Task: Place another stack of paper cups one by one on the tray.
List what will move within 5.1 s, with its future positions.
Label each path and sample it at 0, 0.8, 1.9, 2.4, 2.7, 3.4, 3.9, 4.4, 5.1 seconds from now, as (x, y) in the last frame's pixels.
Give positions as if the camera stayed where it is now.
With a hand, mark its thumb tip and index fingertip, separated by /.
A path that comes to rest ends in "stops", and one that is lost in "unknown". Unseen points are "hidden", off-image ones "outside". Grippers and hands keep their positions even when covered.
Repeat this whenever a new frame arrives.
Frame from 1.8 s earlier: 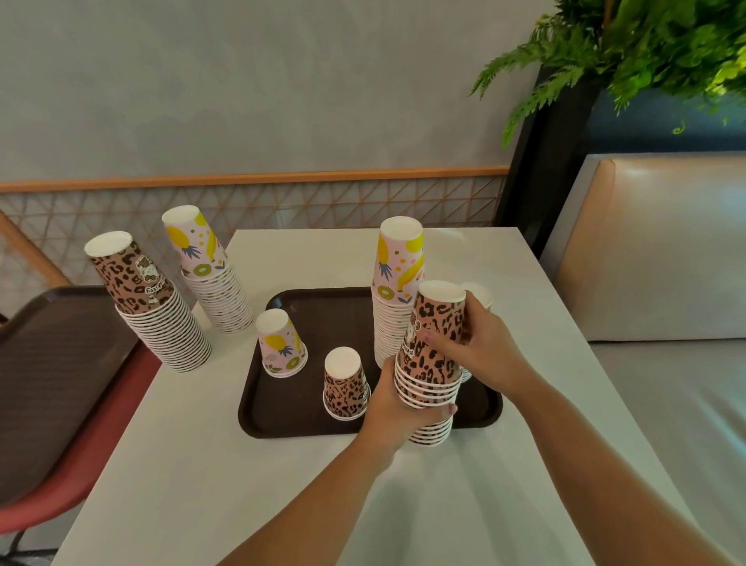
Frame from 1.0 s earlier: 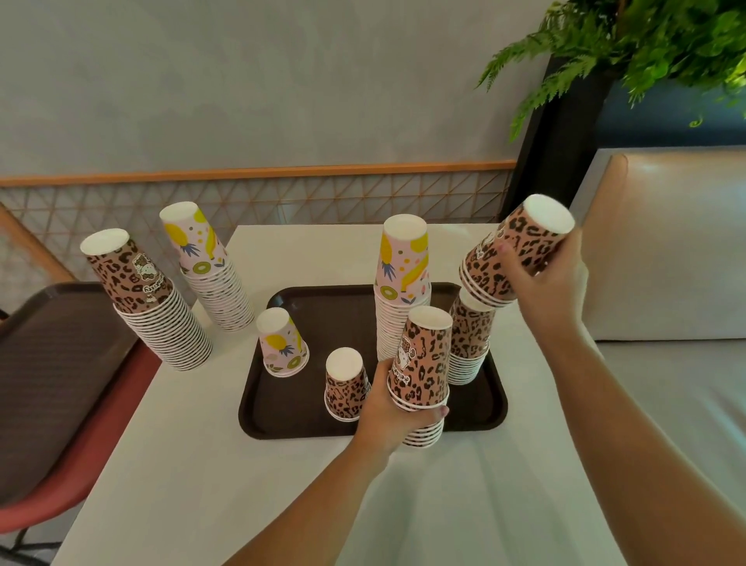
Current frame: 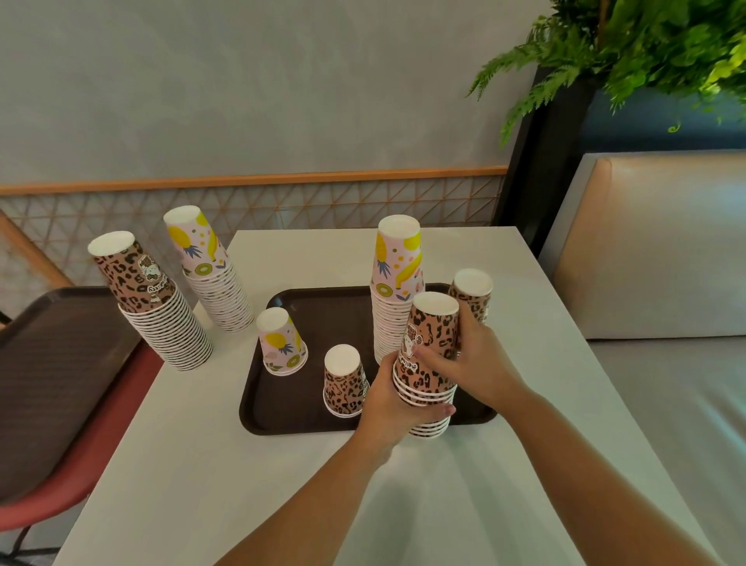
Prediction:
stack of leopard-print paper cups: (425, 379) (417, 365) (430, 394) (426, 365) (429, 359) (436, 390) (432, 362) (432, 358) (443, 395)
leopard-print paper cup: (429, 342) (506, 227) (465, 292) (465, 292) hidden hidden hidden hidden hidden
leopard-print paper cup: hidden hidden (437, 330) (499, 226) (469, 289) (469, 289) (469, 289) hidden hidden
leopard-print paper cup: hidden hidden hidden hidden hidden (437, 337) (506, 215) (475, 282) (475, 282)
left hand: (454, 413)/(418, 355) (444, 406)/(411, 358) (457, 411)/(425, 357) (450, 406)/(411, 358) (450, 401)/(412, 353) (462, 412)/(427, 341) (453, 417)/(422, 354) (456, 407)/(420, 349) (468, 420)/(431, 349)
right hand: (410, 348)/(431, 296) (491, 225)/(539, 200) (418, 327)/(448, 283) (476, 225)/(531, 198) (456, 268)/(504, 229) (417, 330)/(445, 292) (493, 206)/(538, 184) (463, 274)/(517, 228) (424, 324)/(453, 279)

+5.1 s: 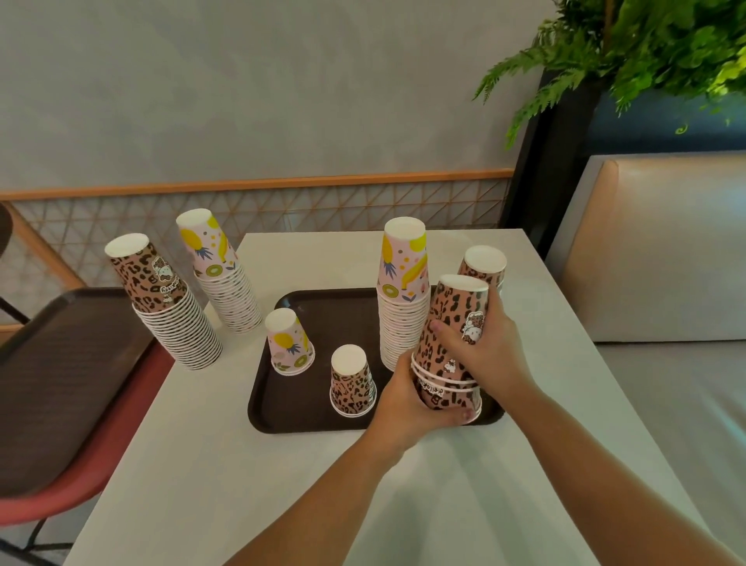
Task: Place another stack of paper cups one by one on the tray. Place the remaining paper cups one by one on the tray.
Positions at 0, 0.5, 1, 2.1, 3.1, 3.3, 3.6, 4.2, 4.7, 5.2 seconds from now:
stack of leopard-print paper cups: (448, 394) (442, 361) (469, 263) (479, 272) (474, 275) (474, 275) (474, 275) hidden hidden hidden
tall stack of leopard-print paper cups: (163, 303) (163, 303) (163, 303) (163, 303) (163, 303) (163, 303) (163, 303) (163, 298) (179, 295) (201, 305)
leopard-print paper cup: (451, 329) (510, 210) hidden hidden hidden hidden hidden hidden hidden hidden
left hand: (473, 419)/(436, 349) (468, 414)/(434, 359) (499, 319)/(456, 255) (491, 307)/(466, 265) (292, 335)/(281, 310) (241, 344)/(224, 316) (203, 366)/(169, 334) (187, 344)/(143, 307) (195, 342)/(178, 297) (201, 369)/(193, 328)
right hand: (430, 324)/(458, 280) (482, 205)/(538, 169) (522, 216)/(523, 180) (468, 294)/(485, 254) (315, 335)/(317, 297) (253, 350)/(268, 296) (199, 358)/(215, 301) (135, 309)/(173, 256) (133, 291)/(181, 249) (147, 293)/(187, 260)

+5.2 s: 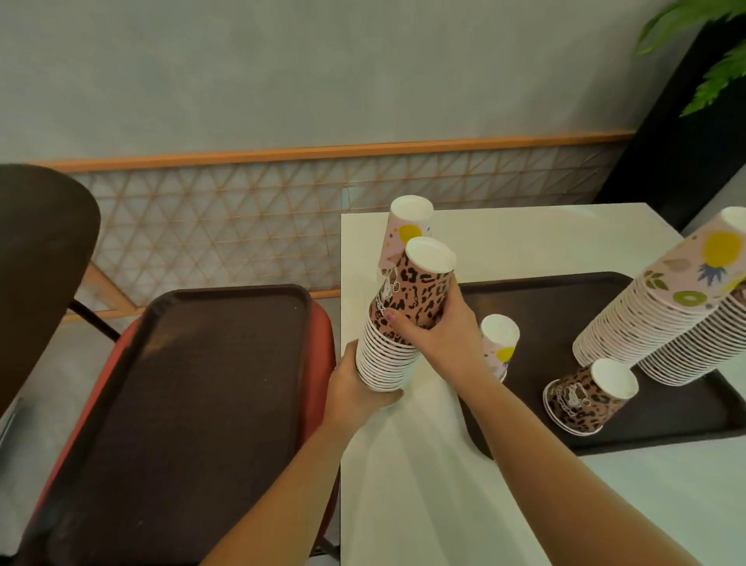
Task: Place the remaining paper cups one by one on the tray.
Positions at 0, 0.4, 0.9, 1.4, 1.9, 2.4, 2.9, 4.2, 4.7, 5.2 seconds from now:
tall stack of leopard-print paper cups: (403, 317) (465, 361) (576, 403) (578, 430) (546, 402) (548, 403) (564, 407) (567, 415) (571, 413) (578, 447)
leopard-print paper cup: hidden hidden hidden (734, 378) outside (638, 379) (632, 433) hidden hidden hidden
leopard-print paper cup: hidden hidden hidden hidden hidden hidden (743, 414) (679, 380) (733, 413) outside
leopard-print paper cup: hidden hidden hidden hidden hidden hidden hidden hidden (622, 382) (646, 350)
left hand: (405, 393)/(373, 342) (494, 453)/(438, 373) (605, 490)/(530, 408) (639, 502)/(561, 412) (598, 487)/(527, 407) (598, 484)/(530, 408) (615, 488)/(549, 409) (613, 489)/(558, 416) (624, 484)/(557, 407) (624, 486)/(570, 406)
right hand: (383, 314)/(417, 266) (460, 346)/(482, 291) (637, 387)/(603, 306) (661, 362)/(652, 307) outside (598, 378)/(631, 334) (618, 389)/(618, 326) (605, 364)/(639, 326) (616, 389)/(608, 319) (642, 339)/(650, 301)

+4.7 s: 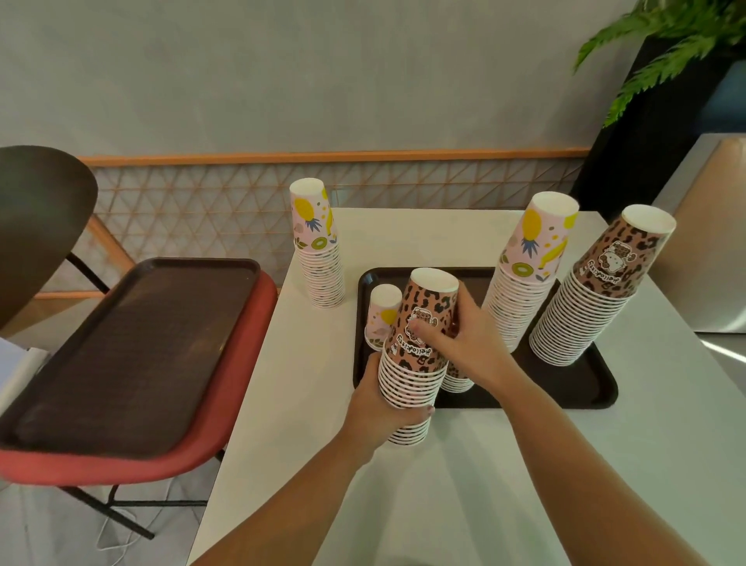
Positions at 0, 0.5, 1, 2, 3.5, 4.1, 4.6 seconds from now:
tall stack of leopard-print paper cups: (416, 359) (414, 385) (413, 360) (416, 385) (418, 367) (417, 363) (416, 356)
leopard-print paper cup: (468, 334) (464, 350) (464, 350) hidden hidden hidden hidden
leopard-print paper cup: (423, 320) (449, 298) (514, 279) hidden hidden hidden hidden
leopard-print paper cup: hidden hidden hidden (429, 311) (478, 322) (478, 322) hidden
leopard-print paper cup: hidden hidden hidden hidden (423, 325) (520, 252) (484, 302)
left hand: (436, 412)/(402, 352) (437, 414)/(408, 350) (434, 410)/(402, 351) (441, 411)/(409, 343) (445, 401)/(407, 336) (441, 405)/(406, 344) (442, 397)/(404, 335)
right hand: (406, 320)/(426, 274) (438, 286)/(462, 262) (493, 270)/(544, 251) (420, 303)/(449, 261) (401, 327)/(433, 273) (499, 238)/(554, 217) (460, 295)/(510, 255)

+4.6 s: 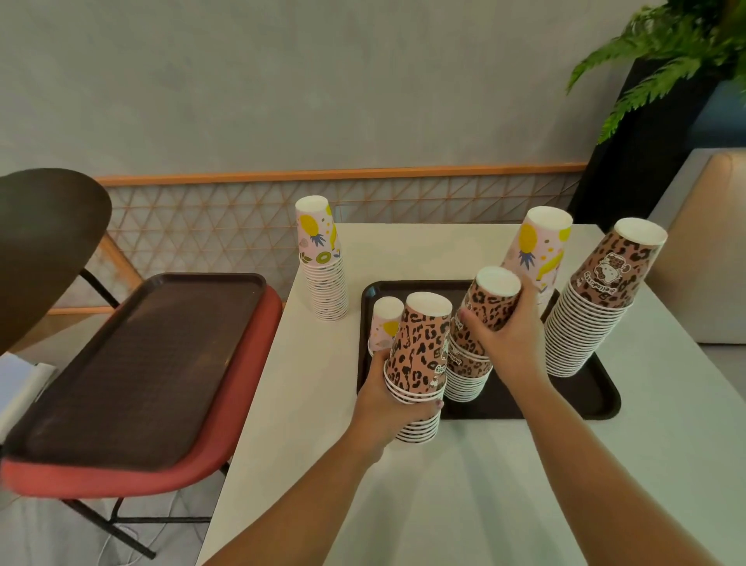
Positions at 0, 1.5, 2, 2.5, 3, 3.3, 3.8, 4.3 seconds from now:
tall stack of leopard-print paper cups: (418, 366) (419, 362) (419, 360) (436, 379) (430, 366) (425, 361) (420, 354) (426, 375)
leopard-print paper cup: (484, 313) (472, 343) hidden hidden hidden hidden hidden hidden
leopard-print paper cup: hidden (510, 275) (484, 318) (484, 318) (484, 318) hidden hidden hidden
leopard-print paper cup: hidden hidden hidden (438, 333) (515, 260) (512, 277) (477, 314) (477, 314)
left hand: (444, 407)/(407, 346) (447, 398)/(408, 344) (449, 395)/(405, 342) (467, 407)/(423, 336) (461, 409)/(417, 346) (455, 403)/(415, 347) (450, 395)/(417, 345) (456, 402)/(414, 333)
right hand: (461, 306)/(508, 267) (475, 278)/(539, 247) (467, 301)/(515, 263) (409, 338)/(442, 290) (478, 256)/(536, 223) (477, 272)/(541, 242) (415, 323)/(456, 271) (398, 338)/(439, 288)

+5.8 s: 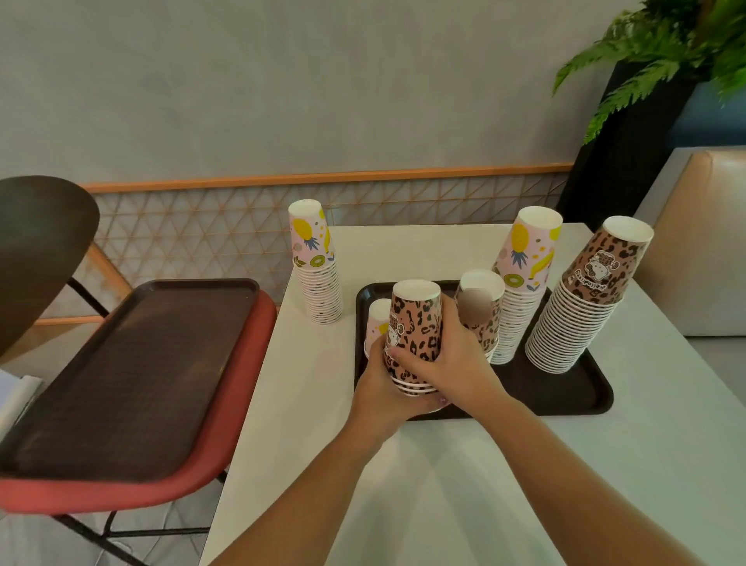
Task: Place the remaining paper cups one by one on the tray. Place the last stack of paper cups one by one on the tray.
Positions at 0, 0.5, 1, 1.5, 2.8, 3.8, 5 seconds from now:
tall stack of leopard-print paper cups: (416, 368) (423, 363) (410, 341) (473, 222) (474, 324) stops
stack of pink fruit-print paper cups: (315, 261) (315, 261) (315, 261) (315, 261) (315, 261) (314, 253) (298, 326)
leopard-print paper cup: (414, 331) (468, 255) (476, 297) (482, 323) hidden hidden hidden
left hand: (448, 400)/(409, 333) (453, 405)/(418, 352) (443, 386)/(406, 339) (510, 276)/(458, 223) (389, 330)/(377, 307) (324, 298)/(298, 267) (313, 387)/(301, 343)
right hand: (386, 350)/(423, 288) (437, 262)/(485, 226) (450, 301)/(509, 244) (457, 260)/(496, 193) (435, 302)/(464, 268) (296, 259)/(336, 224) (269, 322)/(308, 290)

